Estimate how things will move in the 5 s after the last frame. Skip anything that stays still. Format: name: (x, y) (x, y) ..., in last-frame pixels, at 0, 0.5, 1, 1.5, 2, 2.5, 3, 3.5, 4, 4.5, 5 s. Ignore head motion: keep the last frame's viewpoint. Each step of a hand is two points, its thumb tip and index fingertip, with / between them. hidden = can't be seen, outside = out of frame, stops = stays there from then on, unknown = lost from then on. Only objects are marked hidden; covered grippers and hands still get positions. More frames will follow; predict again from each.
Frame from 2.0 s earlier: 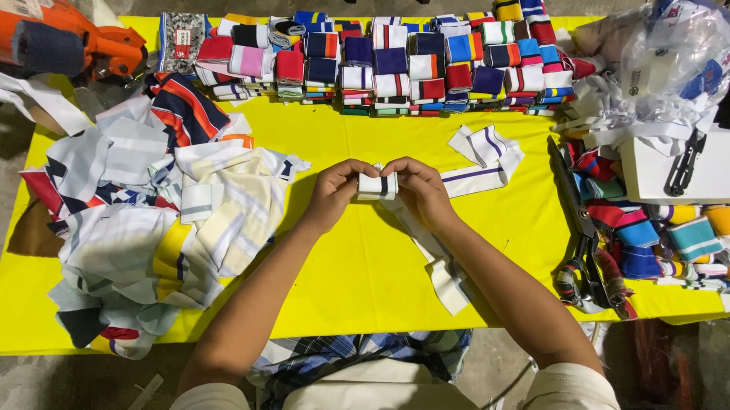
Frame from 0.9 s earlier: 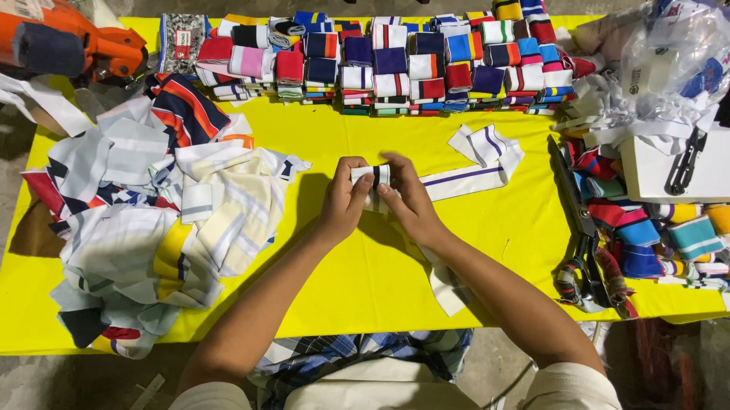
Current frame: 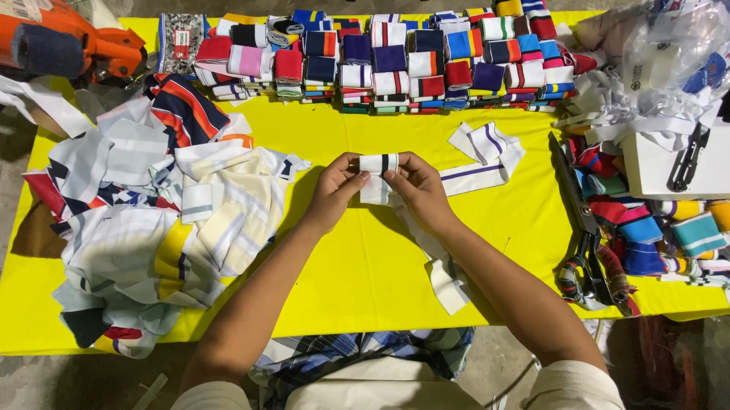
white fabric strip with black stripe: (378, 178) (377, 173) (378, 191) (361, 196) (354, 169) (323, 165) (298, 156) (274, 153) (374, 186) (372, 195) (400, 179)
left hand: (367, 175)/(370, 166) (368, 173)/(370, 154) (364, 184)/(380, 164) (344, 183)/(362, 155) (337, 160)/(320, 133) (288, 134)/(265, 126) (254, 124)/(232, 120) (224, 122)/(201, 119) (358, 178)/(347, 187) (372, 175)/(386, 198) (387, 210)/(381, 226)
right hand: (387, 175)/(381, 161) (384, 181)/(393, 134) (421, 148)/(416, 133) (377, 194)/(375, 187) (365, 223)/(354, 215) (379, 204)/(348, 208) (413, 182)/(348, 215) (417, 183)/(358, 209) (419, 160)/(408, 154) (400, 178)/(389, 201) (453, 143)/(434, 136)

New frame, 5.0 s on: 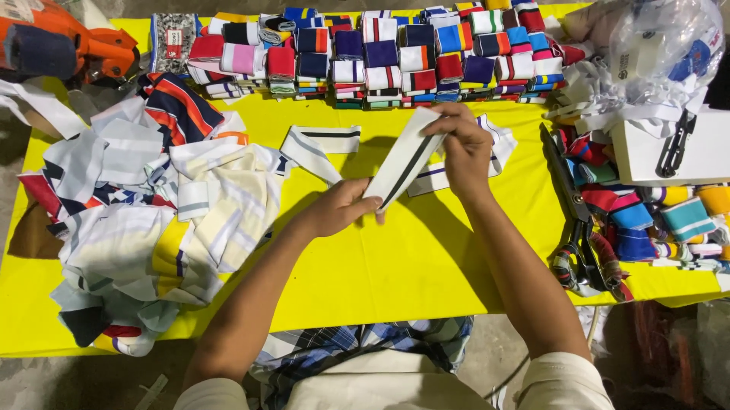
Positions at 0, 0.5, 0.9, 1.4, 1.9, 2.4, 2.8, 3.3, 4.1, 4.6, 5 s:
white fabric strip with black stripe: (394, 171) (383, 160) (335, 145) (392, 137) (423, 126) (404, 139) (398, 140) (395, 143) (380, 156) (361, 147) (347, 147)
small black thread snips: (674, 145) (674, 145) (674, 145) (674, 145) (674, 145) (674, 145) (674, 145) (674, 145) (681, 131) (559, 144) (418, 159)
left hand: (381, 201)/(376, 217) (333, 199)/(343, 185) (294, 133)/(298, 130) (354, 173)/(357, 178) (381, 192)/(375, 170) (369, 178)/(371, 159) (358, 168)/(368, 166) (368, 170)/(367, 181) (356, 173)/(328, 132) (339, 165)/(305, 115) (334, 172)/(308, 124)
right hand: (445, 134)/(425, 127) (528, 108)/(525, 82) (490, 103)/(501, 66) (358, 196)/(349, 191) (413, 151)/(394, 138) (399, 174)/(380, 173) (391, 164)/(379, 156) (367, 186)/(364, 149) (658, 141)/(683, 145) (627, 133)/(630, 121) (398, 181)/(402, 152)

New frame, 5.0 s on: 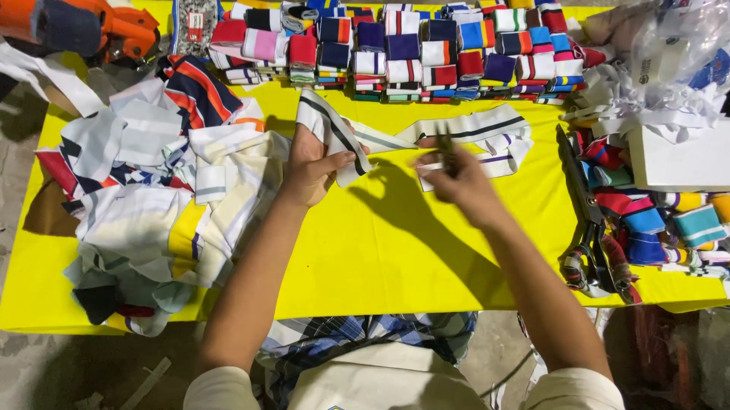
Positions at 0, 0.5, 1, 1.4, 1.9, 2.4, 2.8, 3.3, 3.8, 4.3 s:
white fabric strip with black stripe: (371, 137) (338, 137) (331, 136) (334, 138) (354, 139) (360, 141) (360, 140) (353, 137) stops
small black thread snips: (446, 150) (412, 172) (422, 175) (425, 170) (393, 167) (397, 175) (398, 177) (395, 176) (396, 179) (401, 178)
left hand: (357, 161)/(333, 112) (321, 122)/(319, 93) (306, 113)/(303, 91) (317, 116)/(309, 90) (381, 163)/(369, 126) (386, 168)/(374, 131) (388, 168)/(376, 130) (382, 161)/(367, 121) stops
right hand: (420, 174)/(424, 144) (394, 195)/(398, 195) (410, 198)/(412, 195) (412, 187)/(411, 182) (404, 170)/(389, 177) stops

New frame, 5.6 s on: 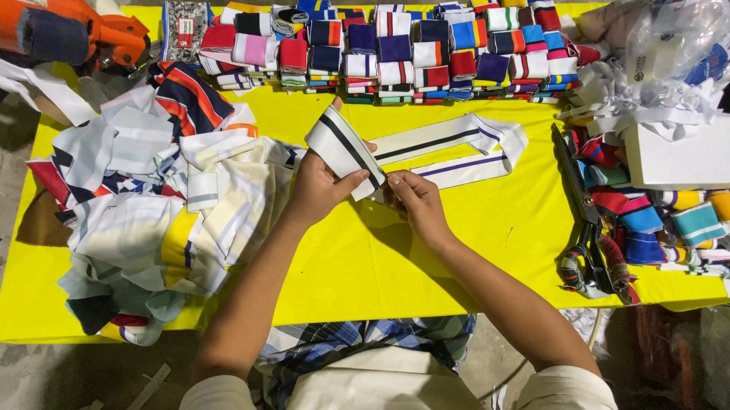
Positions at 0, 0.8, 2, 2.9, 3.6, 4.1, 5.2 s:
white fabric strip with black stripe: (348, 147) (349, 148) (351, 150) (357, 154) (363, 157) stops
small black thread snips: (386, 188) (385, 189) (389, 193) (393, 197) (396, 198) stops
left hand: (376, 175)/(364, 134) (376, 177)/(363, 138) (380, 180)/(369, 140) (380, 185)/(366, 125) (387, 189)/(378, 132) (386, 192)/(361, 120) (395, 194)/(387, 140)
right hand: (391, 176)/(378, 184) (390, 178)/(379, 188) (391, 177)/(383, 190) (394, 176)/(382, 188) (396, 176)/(383, 190) (399, 175)/(385, 189) (398, 175)/(393, 195)

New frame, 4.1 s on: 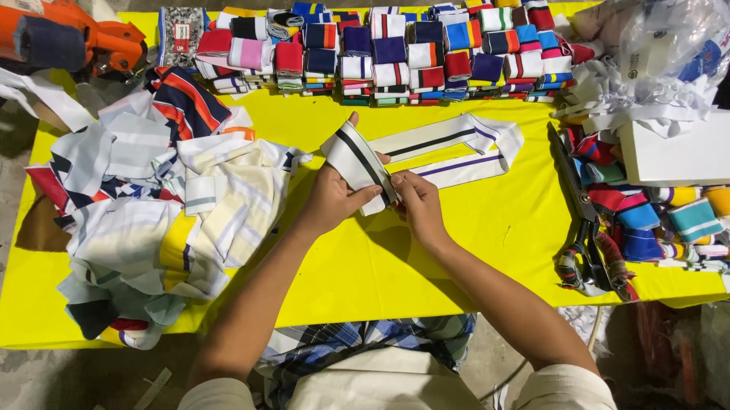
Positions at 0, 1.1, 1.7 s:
left hand: (383, 192)/(356, 122) (391, 194)/(382, 140) (381, 192)/(359, 121)

